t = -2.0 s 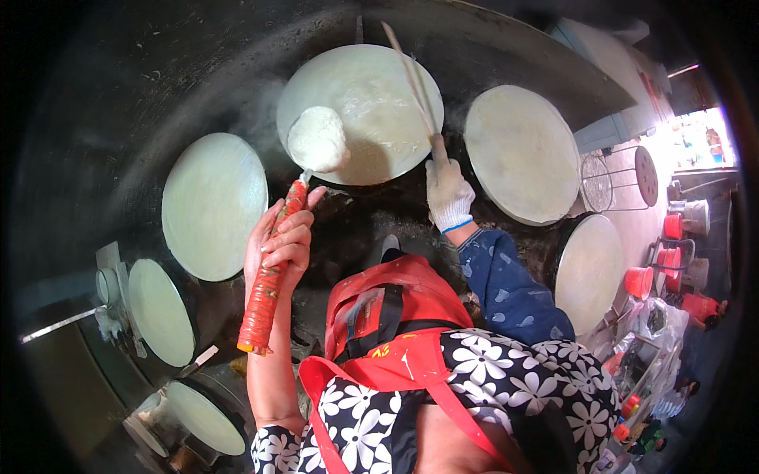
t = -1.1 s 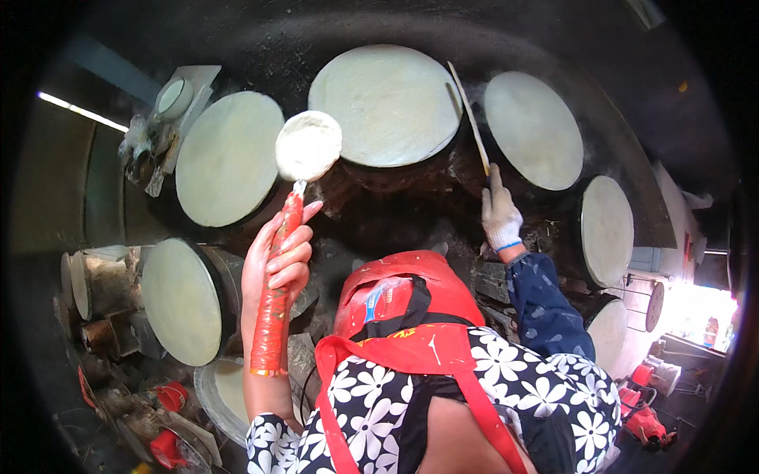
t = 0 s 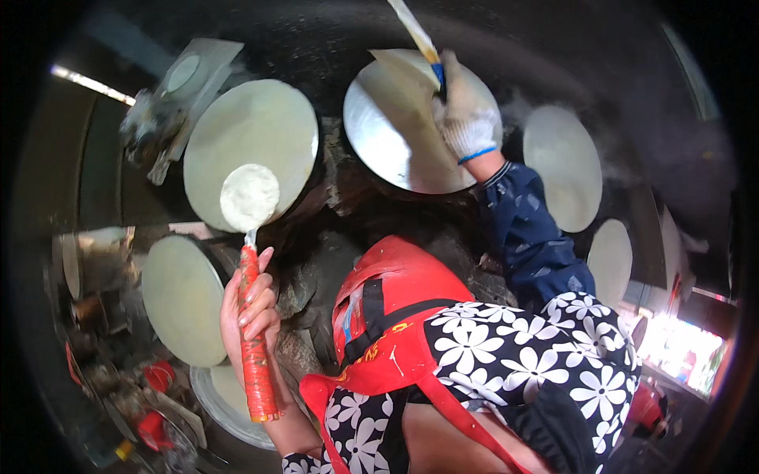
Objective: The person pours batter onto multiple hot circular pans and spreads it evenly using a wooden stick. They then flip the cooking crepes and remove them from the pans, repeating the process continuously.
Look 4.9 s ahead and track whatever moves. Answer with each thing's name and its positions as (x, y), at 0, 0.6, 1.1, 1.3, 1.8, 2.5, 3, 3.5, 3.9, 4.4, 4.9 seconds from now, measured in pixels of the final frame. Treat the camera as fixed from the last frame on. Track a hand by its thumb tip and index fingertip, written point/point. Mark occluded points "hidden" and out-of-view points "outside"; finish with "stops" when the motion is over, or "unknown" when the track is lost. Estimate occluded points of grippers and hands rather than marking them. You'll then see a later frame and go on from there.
metal ladle with red-wrapped handle: (250, 270) (286, 248) (303, 246) (338, 225) (378, 172) (396, 129) (326, 113) (306, 71) (332, 70) (319, 64) (276, 71)
flat wooden spreading stick with blue grip: (416, 33) (352, 112) (565, 149) (592, 285) (562, 463) (469, 458) (531, 358) (427, 114) (397, 89) (370, 77) (331, 67)
large thin round crepe: (415, 113) (447, 140) (485, 138) (559, 222) (555, 399) (498, 403) (517, 423) stops
left hand: (237, 270)/(273, 247) (266, 247)/(312, 236) (291, 237)/(336, 239) (328, 207)/(372, 219) (355, 165)/(385, 171) (393, 125)/(423, 142) (315, 93)/(359, 109) (313, 55)/(330, 65) (344, 61)/(342, 68) (327, 63)/(326, 48) (280, 74)/(279, 61)
right hand: (437, 100)/(446, 60) (394, 177)/(403, 140) (571, 187)/(590, 167) (639, 282)/(645, 268) (543, 455)/(543, 455) (462, 442)/(458, 447) (501, 368)/(516, 373) (408, 180)/(433, 168) (373, 146)/(396, 135) (354, 137)/(372, 126) (323, 125)/(337, 111)

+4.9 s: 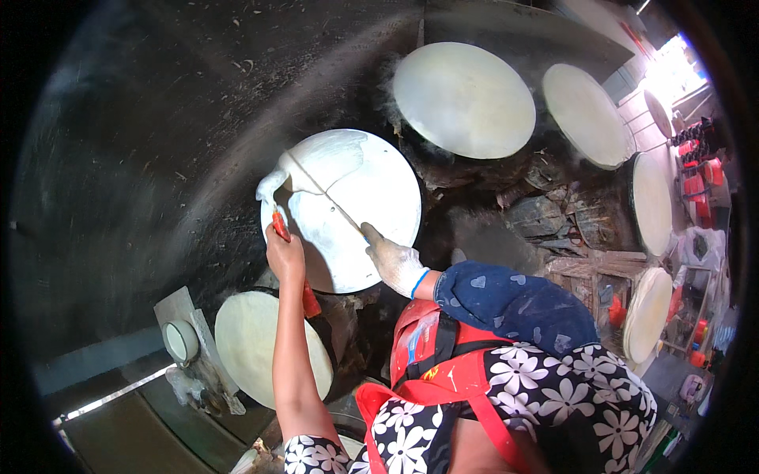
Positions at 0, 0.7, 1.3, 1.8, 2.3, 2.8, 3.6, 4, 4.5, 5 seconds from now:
metal ladle with red-wrapped handle: (282, 235) (267, 257) (303, 309) (351, 342) (385, 343) (327, 362) (354, 396) (359, 367) (366, 335) (375, 315)
flat wooden spreading stick with blue grip: (328, 197) (324, 227) (335, 237) (349, 247) (365, 242) (320, 269) (363, 281) (401, 237) (406, 224) (350, 143)
left hand: (289, 235)/(274, 223) (274, 253)/(259, 243) (310, 310)/(291, 295) (362, 344)/(340, 333) (397, 342)/(378, 332) (344, 359)/(324, 344) (359, 393)/(361, 380) (361, 363)/(366, 351) (364, 327)/(373, 317) (374, 310)/(383, 302)
right hand: (372, 250)/(368, 227) (392, 250)/(378, 226) (410, 247)/(388, 226) (414, 217)/(389, 209) (433, 199)/(403, 199) (387, 294)/(373, 271) (427, 304)/(415, 280) (453, 271)/(441, 244) (469, 233)/(450, 212) (409, 169)/(393, 145)

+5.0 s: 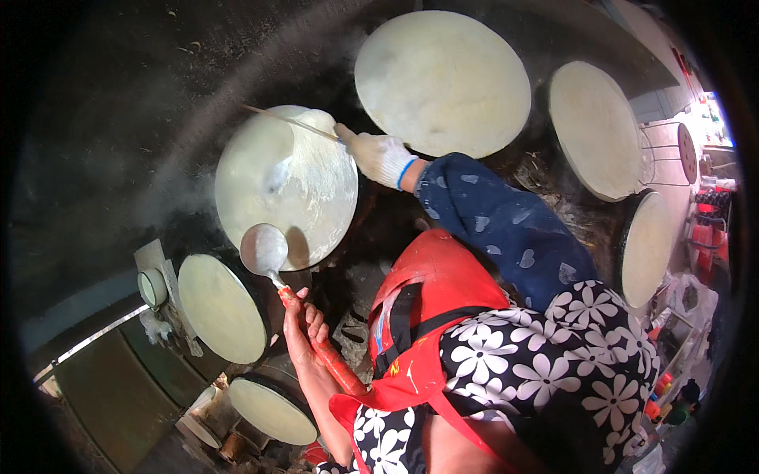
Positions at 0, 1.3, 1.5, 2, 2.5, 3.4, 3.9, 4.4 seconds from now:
metal ladle with red-wrapped handle: (292, 302) (291, 279) (268, 257) (284, 287) (255, 302) (278, 296) (326, 233) (362, 116)
flat wooden spreading stick with blue grip: (296, 124) (346, 193) (320, 193) (316, 204) (281, 162) (318, 232) (521, 142) (453, 96)
left hand: (291, 299)/(303, 291) (293, 267)/(296, 269) (265, 242)/(270, 248) (284, 273)/(289, 275) (244, 296)/(259, 274) (265, 295)/(294, 282) (319, 223)/(351, 220) (367, 91)/(384, 93)
right hand: (357, 155)/(345, 127) (369, 240)/(367, 212) (354, 225)/(344, 198) (375, 253)/(363, 225) (357, 206)/(346, 181) (387, 250)/(362, 229) (509, 206)/(530, 188) (460, 180)/(476, 153)

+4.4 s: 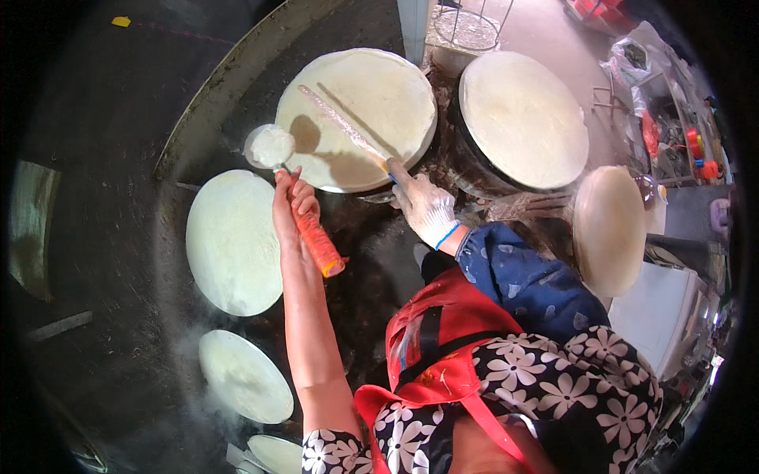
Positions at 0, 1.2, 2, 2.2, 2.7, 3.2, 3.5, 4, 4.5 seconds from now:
metal ladle with red-wrapped handle: (293, 196) (290, 238) (264, 254) (277, 249) (350, 216) (337, 256) (316, 339) (293, 358) (282, 399)
flat wooden spreading stick with blue grip: (350, 133) (314, 185) (362, 180) (421, 134) (451, 139) (410, 131) (303, 192) (336, 184) (305, 179)
left hand: (285, 172)/(298, 167) (283, 220)/(298, 210) (254, 242)/(282, 224) (263, 240)/(295, 224) (337, 211)/(372, 203) (327, 254)/(361, 237) (305, 342)/(327, 320) (285, 351)/(297, 327) (270, 395)/(279, 376)
right hand: (401, 193)/(397, 163) (387, 246)/(374, 210) (427, 229)/(408, 204) (442, 206)/(435, 175) (466, 202)/(477, 175) (446, 198)/(450, 167) (360, 231)/(347, 205) (400, 186)/(378, 168) (368, 200)/(350, 177)

